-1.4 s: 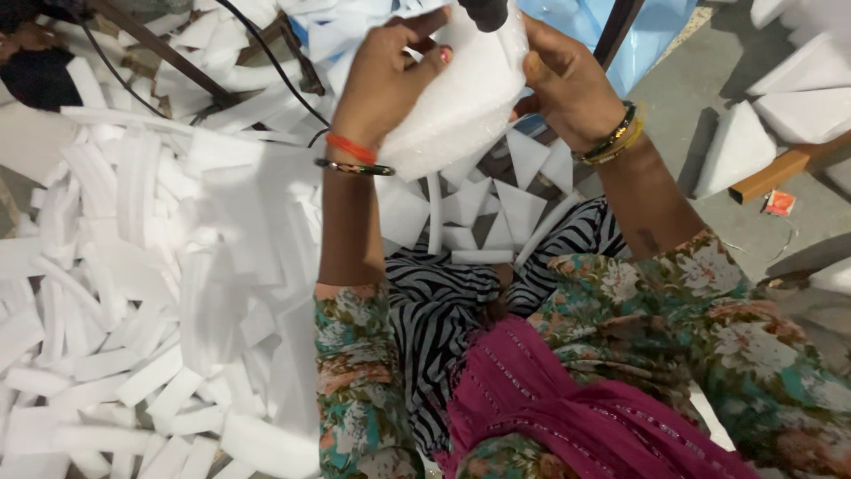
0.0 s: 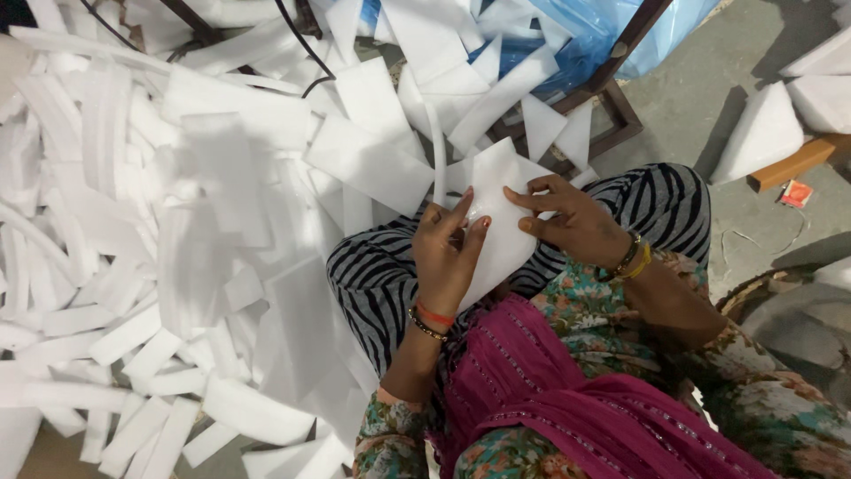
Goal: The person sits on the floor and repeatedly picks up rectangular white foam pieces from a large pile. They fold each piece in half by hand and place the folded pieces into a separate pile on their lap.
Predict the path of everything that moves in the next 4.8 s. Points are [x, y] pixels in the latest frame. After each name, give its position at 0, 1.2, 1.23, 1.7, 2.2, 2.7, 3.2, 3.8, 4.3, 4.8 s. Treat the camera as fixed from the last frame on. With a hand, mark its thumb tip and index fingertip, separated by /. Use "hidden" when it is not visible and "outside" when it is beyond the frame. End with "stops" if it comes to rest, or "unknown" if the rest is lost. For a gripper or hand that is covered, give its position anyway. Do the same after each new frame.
white foam corner cap: [497, 220] [502, 218] [501, 218] [491, 208] [519, 203] [502, 208] [507, 215] [510, 221] stops
left hand: [489, 221]/[474, 190] [486, 222]/[469, 192] [485, 222]/[469, 192] [471, 211]/[447, 182] [493, 239]/[484, 210] [490, 221]/[466, 198] [497, 224]/[480, 193] [503, 228]/[488, 198] [497, 227]/[488, 202] [495, 227]/[487, 202]
right hand: [523, 227]/[507, 193] [532, 261]/[521, 215] [532, 259]/[521, 215] [539, 210]/[524, 183] [560, 190]/[508, 208] [536, 203]/[536, 173] [535, 214]/[533, 189] [537, 212]/[532, 193] [535, 219]/[522, 199] [537, 218]/[525, 195]

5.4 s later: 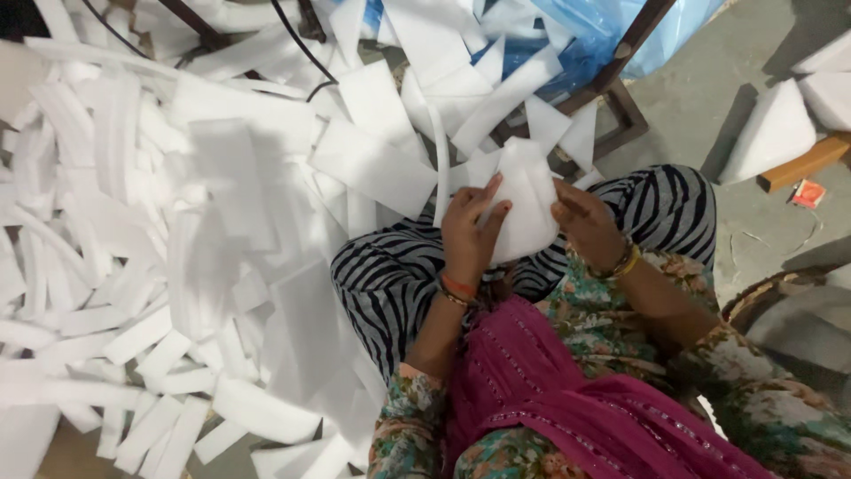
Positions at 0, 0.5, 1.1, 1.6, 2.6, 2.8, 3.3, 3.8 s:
white foam corner cap: [523, 202] [517, 69] [509, 115] [494, 201] [518, 229] [631, 180] hidden hidden
long white foam strip: [441, 160] [441, 160] [441, 160] [441, 160] [441, 160] [441, 160] [454, 165] [467, 153]
white foam triangle: [536, 179] [536, 179] [536, 179] [536, 179] [536, 179] [536, 179] [536, 179] [520, 164]
left hand: [510, 206]/[500, 176] [511, 47]/[500, 1] [503, 104]/[493, 49] [491, 197]/[475, 164] [476, 211]/[485, 190] [443, 210]/[460, 200] [462, 204]/[466, 199] [468, 207]/[460, 180]
right hand: [556, 205]/[538, 179] [650, 29]/[543, 21] [534, 147]/[536, 87] [511, 199]/[511, 164] [534, 211]/[534, 166] [660, 160]/[670, 139] [563, 158]/[561, 132] [525, 179]/[535, 163]

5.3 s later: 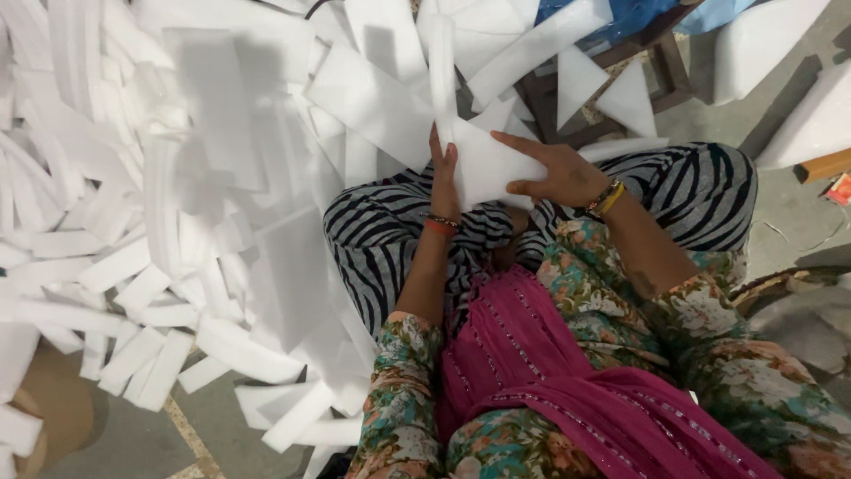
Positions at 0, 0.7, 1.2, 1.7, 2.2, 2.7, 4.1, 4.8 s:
long white foam strip: [443, 93] [471, 178] [472, 178] [469, 182] [469, 184] [468, 184] [503, 182] [608, 0]
white foam triangle: [492, 165] [504, 144] [507, 137] [502, 143] [500, 147] [500, 146] [538, 138] outside
left hand: [454, 144]/[440, 121] [453, 138]/[445, 112] [462, 140]/[451, 113] [462, 146]/[454, 122] [458, 147]/[449, 122] [456, 148]/[446, 122] [464, 140]/[477, 96] outside
right hand: [508, 187]/[499, 128] [512, 172]/[510, 119] [516, 168]/[515, 116] [514, 175]/[510, 120] [507, 177]/[505, 122] [505, 176]/[504, 122] [531, 170]/[536, 120] outside

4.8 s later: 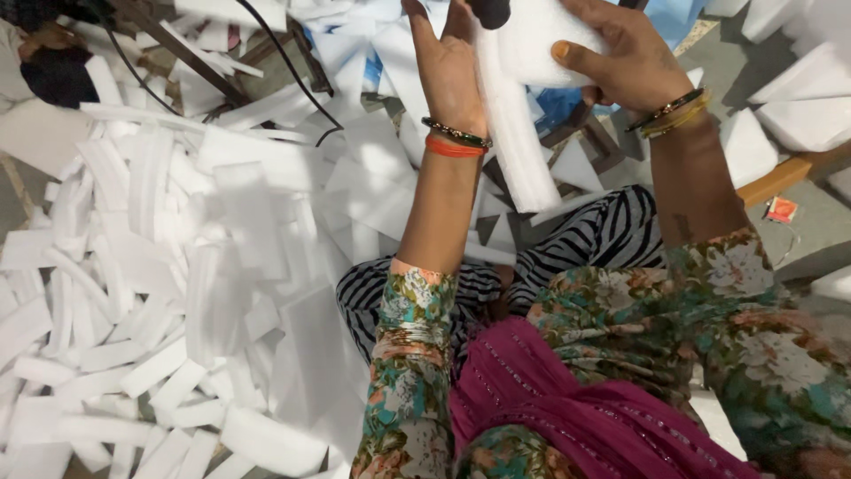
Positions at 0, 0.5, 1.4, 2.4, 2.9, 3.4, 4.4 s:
long white foam strip: [511, 113] [500, 186] [416, 249] [406, 231] [444, 197] [432, 217] [437, 250]
white foam triangle: [548, 43] [538, 117] [395, 201] [372, 194] [420, 155] [396, 179] [467, 266]
white foam triangle: hidden hidden hidden [471, 158] [475, 166] [476, 164] [453, 213]
left hand: [425, 17]/outside [462, 138]/[470, 66] [376, 228]/[400, 219] [367, 231]/[382, 217] [414, 213]/[389, 201] [443, 223]/[394, 209] [428, 215]/[411, 194]
right hand: [554, 53]/[553, 4] [559, 148]/[561, 80] [480, 207]/[473, 168] [489, 192]/[481, 184] [494, 190]/[473, 195] [489, 199]/[474, 203] [470, 226]/[461, 196]

